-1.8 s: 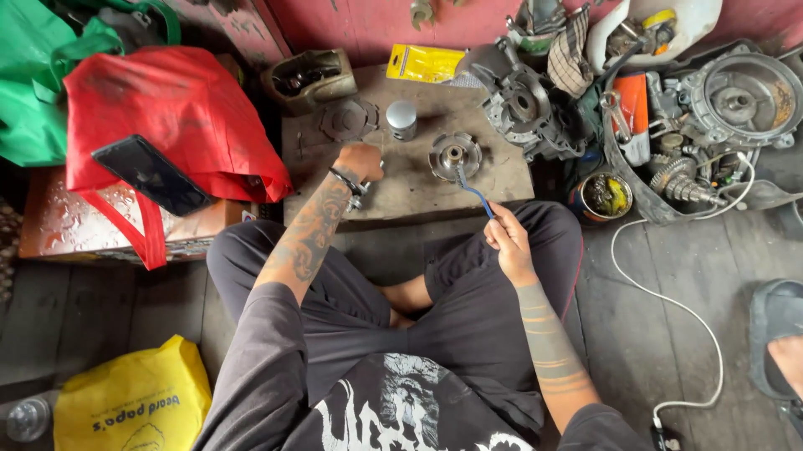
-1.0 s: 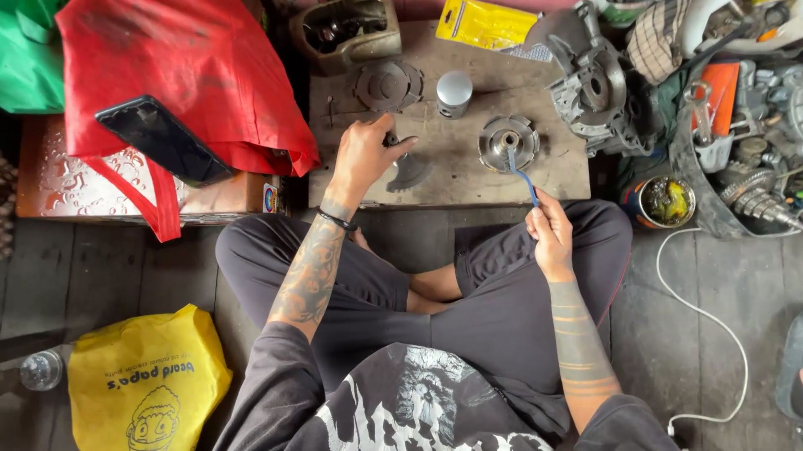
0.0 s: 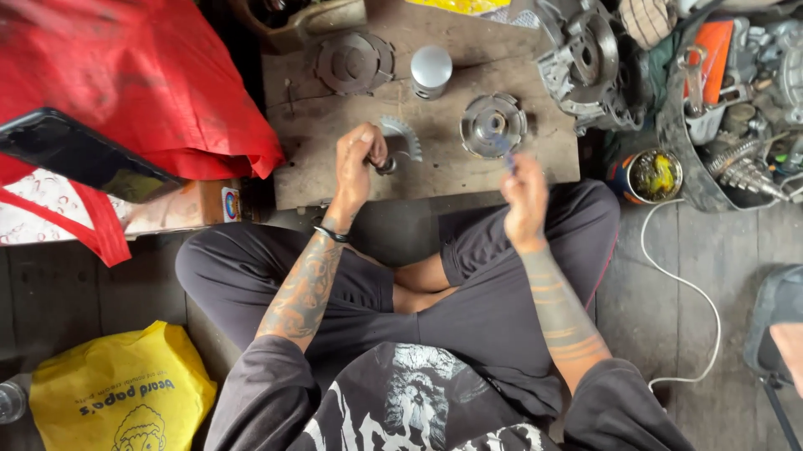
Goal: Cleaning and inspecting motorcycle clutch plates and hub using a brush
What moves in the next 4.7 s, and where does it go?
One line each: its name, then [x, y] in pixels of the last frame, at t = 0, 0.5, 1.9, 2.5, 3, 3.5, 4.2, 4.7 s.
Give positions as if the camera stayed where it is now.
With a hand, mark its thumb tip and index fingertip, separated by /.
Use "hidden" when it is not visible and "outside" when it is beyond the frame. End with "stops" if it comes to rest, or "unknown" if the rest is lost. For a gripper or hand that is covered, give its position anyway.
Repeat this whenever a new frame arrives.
blue-handled wire brush: [506, 149] [517, 100] [470, 122] [464, 126] [466, 123] [393, 190] [373, 189] [389, 145]
metal shaft with toothed sector gear: [390, 145] [340, 148] [403, 145] [404, 139] [326, 148] [307, 164] [294, 179] [306, 170]
round metal clutch hub: [493, 127] [493, 129] [384, 174] [384, 174] [384, 174] [384, 174] [370, 170] [378, 170]
left hand: [371, 131]/[375, 156] [281, 126]/[293, 148] [396, 140]/[393, 159] [391, 119]/[398, 137] [271, 129]/[277, 147] [248, 144]/[252, 163] [224, 165]/[240, 185] [237, 155]/[253, 175]
right hand: [509, 180]/[505, 161] [518, 140]/[527, 135] [463, 156]/[465, 163] [457, 160]/[462, 164] [459, 157]/[463, 162] [404, 203]/[420, 194] [379, 209]/[395, 204] [394, 199]/[410, 169]

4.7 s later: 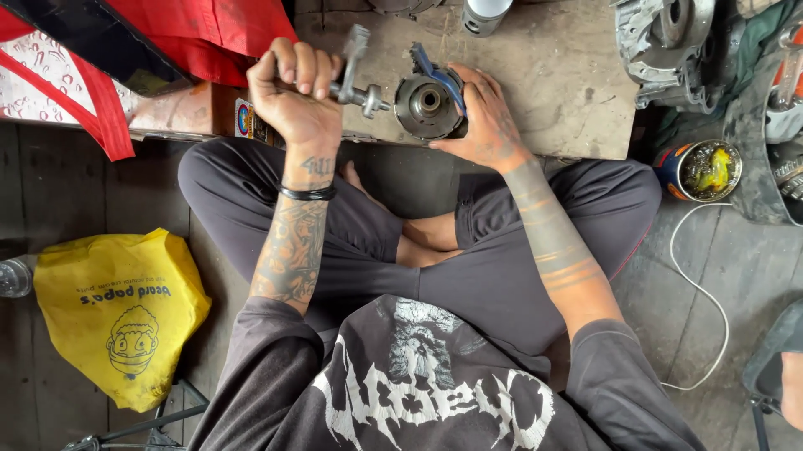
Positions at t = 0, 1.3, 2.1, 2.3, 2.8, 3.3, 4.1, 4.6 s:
blue-handled wire brush: [440, 78] [517, 67] [516, 66] [515, 63] [515, 62] [516, 61] [516, 59] [511, 66]
metal shaft with toothed sector gear: [346, 88] [441, 81] [439, 44] [457, 20] [432, 16] [409, 66] [421, 82] [426, 112]
left hand: [270, 53]/[285, 82] [430, 61]/[433, 86] [445, 83]/[421, 45] [461, 46]/[448, 4] [430, 30]/outside [420, 35]/[406, 19] [429, 62]/[416, 41] [432, 99]/[429, 72]
right hand: [433, 143]/[459, 110] [467, 118]/[489, 79] [480, 109]/[491, 86] [480, 108]/[497, 102] [482, 104]/[502, 103] [482, 101]/[494, 81] stops

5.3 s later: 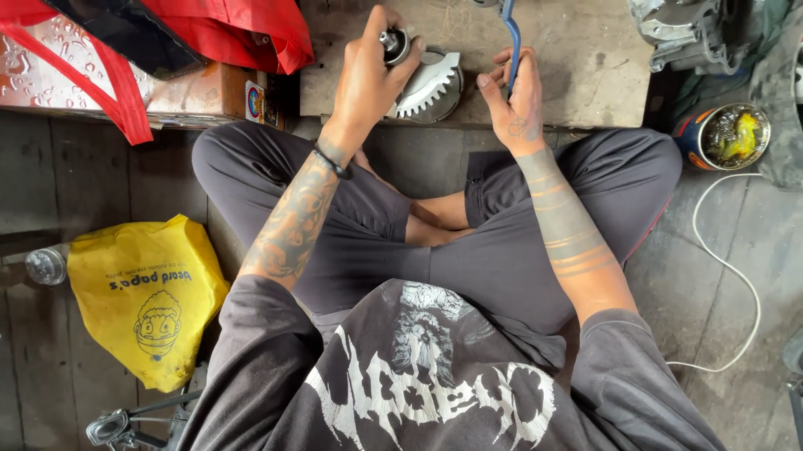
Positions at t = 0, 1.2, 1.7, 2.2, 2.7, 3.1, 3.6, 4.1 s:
metal shaft with toothed sector gear: [413, 70] [422, 101] [392, 94] [337, 58] [364, 77] [407, 65] [421, 58] [431, 64]
left hand: [422, 47]/[401, 29] [411, 102]/[446, 62] [420, 84]/[401, 63] [324, 44]/[326, 31] [344, 62]/[349, 28] [410, 38]/[404, 9] [440, 46]/[426, 5] [440, 48]/[422, 20]

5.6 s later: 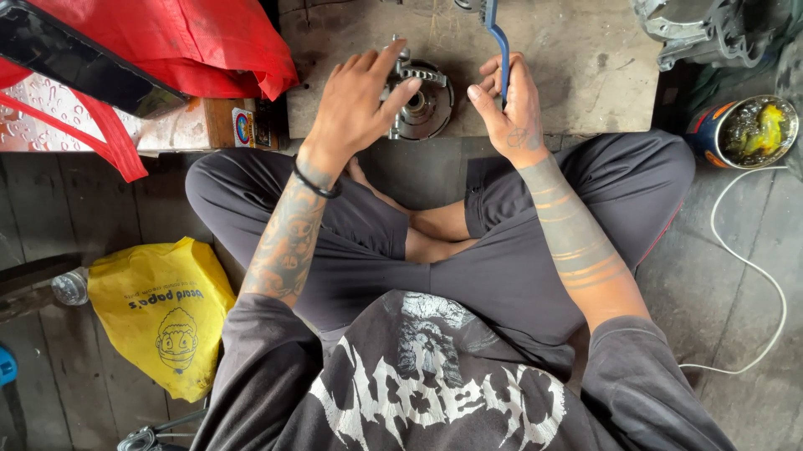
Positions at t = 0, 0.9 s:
blue-handled wire brush: [502, 45] [486, 67]
metal shaft with toothed sector gear: [405, 81] [387, 90]
left hand: [414, 82]/[398, 38] [397, 102]/[398, 81]
right hand: [473, 89]/[487, 76] [501, 92]/[492, 68]

